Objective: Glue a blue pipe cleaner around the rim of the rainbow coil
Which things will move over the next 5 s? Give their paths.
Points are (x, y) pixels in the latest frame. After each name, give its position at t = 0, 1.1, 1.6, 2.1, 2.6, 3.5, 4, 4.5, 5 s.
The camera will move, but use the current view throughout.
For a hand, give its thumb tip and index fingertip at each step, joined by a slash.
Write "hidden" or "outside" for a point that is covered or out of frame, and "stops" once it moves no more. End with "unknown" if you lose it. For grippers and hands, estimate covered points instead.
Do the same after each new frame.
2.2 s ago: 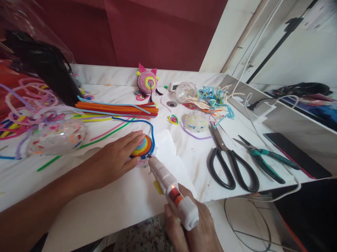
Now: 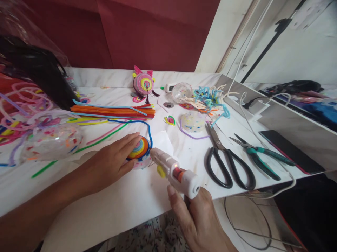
white hot glue gun: (175, 174) hidden (236, 162) (220, 158) (230, 165) stops
left hand: (134, 159)/(142, 138) (131, 155)/(136, 137) unknown

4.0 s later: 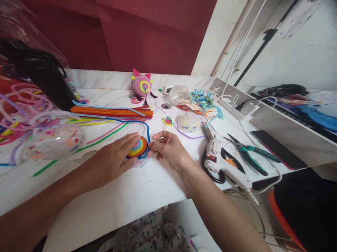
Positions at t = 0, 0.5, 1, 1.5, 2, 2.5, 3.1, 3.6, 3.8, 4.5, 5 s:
blue pipe cleaner: (147, 127) (147, 126) (150, 124) (150, 121) (150, 120) (147, 128) (146, 127) (143, 126) (146, 125) (145, 126) (147, 123)
right hand: (142, 145)/(154, 138) (142, 144)/(154, 137) (146, 146)/(155, 138) (148, 145)/(156, 138) (149, 146)/(156, 139) (150, 147)/(146, 146) (145, 153)/(144, 146) (147, 151)/(143, 146) (145, 150)/(143, 149) (150, 151)/(142, 149) (141, 148)/(136, 148)

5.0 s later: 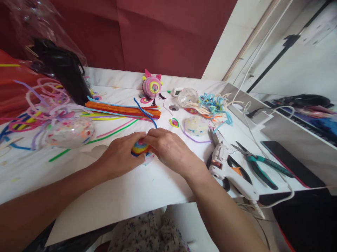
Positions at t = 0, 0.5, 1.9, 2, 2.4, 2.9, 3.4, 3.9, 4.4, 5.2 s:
left hand: (141, 151)/(148, 139) (141, 154)/(148, 139) (140, 155)/(147, 139) (140, 155)/(147, 139) (140, 157)/(149, 140) (139, 156)/(148, 138) (141, 153)/(147, 145) (141, 153)/(146, 137) (132, 143)/(139, 133) (134, 159)/(132, 139)
right hand: (147, 146)/(142, 146) (150, 147)/(141, 146) (151, 153)/(139, 149) (151, 153)/(139, 149) (151, 152)/(140, 149) (151, 153)/(139, 149) (152, 151)/(139, 150) (153, 150)/(138, 149) (150, 149)/(138, 150) (146, 154)/(135, 148)

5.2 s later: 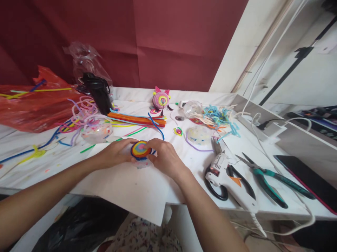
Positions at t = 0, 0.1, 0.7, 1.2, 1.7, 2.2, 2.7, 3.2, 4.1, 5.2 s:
rainbow coil on a clear dome: (141, 150) (140, 150) (141, 152) (154, 153) (158, 151) (159, 152) hidden hidden (160, 151) (159, 151)
blue pipe cleaner: (161, 131) (161, 132) (161, 134) (178, 138) (187, 142) (181, 149) (181, 149) (181, 149) (196, 146) (204, 143)
white paper sheet: (129, 178) (127, 180) (130, 182) (143, 174) stops
left hand: (139, 159)/(140, 143) (139, 159)/(141, 141) (142, 158)/(147, 147) (153, 159)/(162, 150) (157, 156)/(165, 149) (157, 155)/(166, 148) unknown
right hand: (150, 156)/(141, 150) (148, 157)/(140, 150) (152, 147)/(145, 143) (169, 149)/(162, 145) (176, 160)/(166, 154) (181, 131)/(172, 128) unknown

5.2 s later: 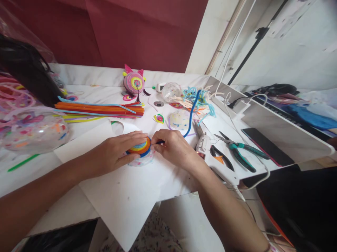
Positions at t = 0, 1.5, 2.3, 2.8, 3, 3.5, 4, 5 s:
rainbow coil on a clear dome: (140, 147) (142, 145) (140, 147) (141, 145) (141, 145) (137, 145) (137, 145) (136, 155)
blue pipe cleaner: (189, 130) (166, 116) (156, 121) (156, 119) (154, 120) (148, 117) (153, 119) (164, 128)
left hand: (137, 155)/(149, 140) (132, 154)/(153, 149) (134, 155)/(147, 139) (133, 154)/(149, 148) (133, 154)/(149, 148) (138, 152)/(141, 136) (136, 156)/(129, 140) (104, 163)/(101, 145)
right hand: (157, 146)/(152, 149) (153, 140)/(150, 140) (155, 140)/(148, 144) (155, 139)/(147, 143) (154, 139)/(147, 143) (153, 137)/(141, 135) (150, 139)/(134, 141) (156, 152)/(139, 152)

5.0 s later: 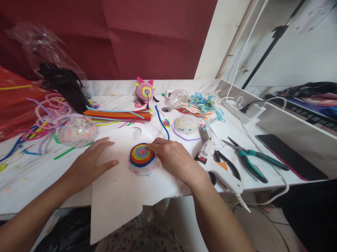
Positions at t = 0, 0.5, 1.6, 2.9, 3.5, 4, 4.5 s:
rainbow coil on a clear dome: (142, 155) (142, 155) (147, 155) stops
blue pipe cleaner: (167, 132) (168, 133) (175, 136) (166, 129) (160, 131) (154, 130) (153, 130)
white paper sheet: (129, 178) (131, 179) (131, 171) stops
left hand: (116, 160)/(115, 145) (126, 170)/(126, 148) (151, 162)/(155, 143) (151, 160)/(158, 147) (147, 159)/(157, 145) (147, 159)/(157, 144) (143, 160)/(153, 145)
right hand: (159, 153)/(144, 153) (158, 154)/(143, 152) (160, 157)/(148, 152) (161, 149)/(157, 151) (161, 153)/(155, 151) (163, 150)/(152, 145) (163, 149)/(152, 145)

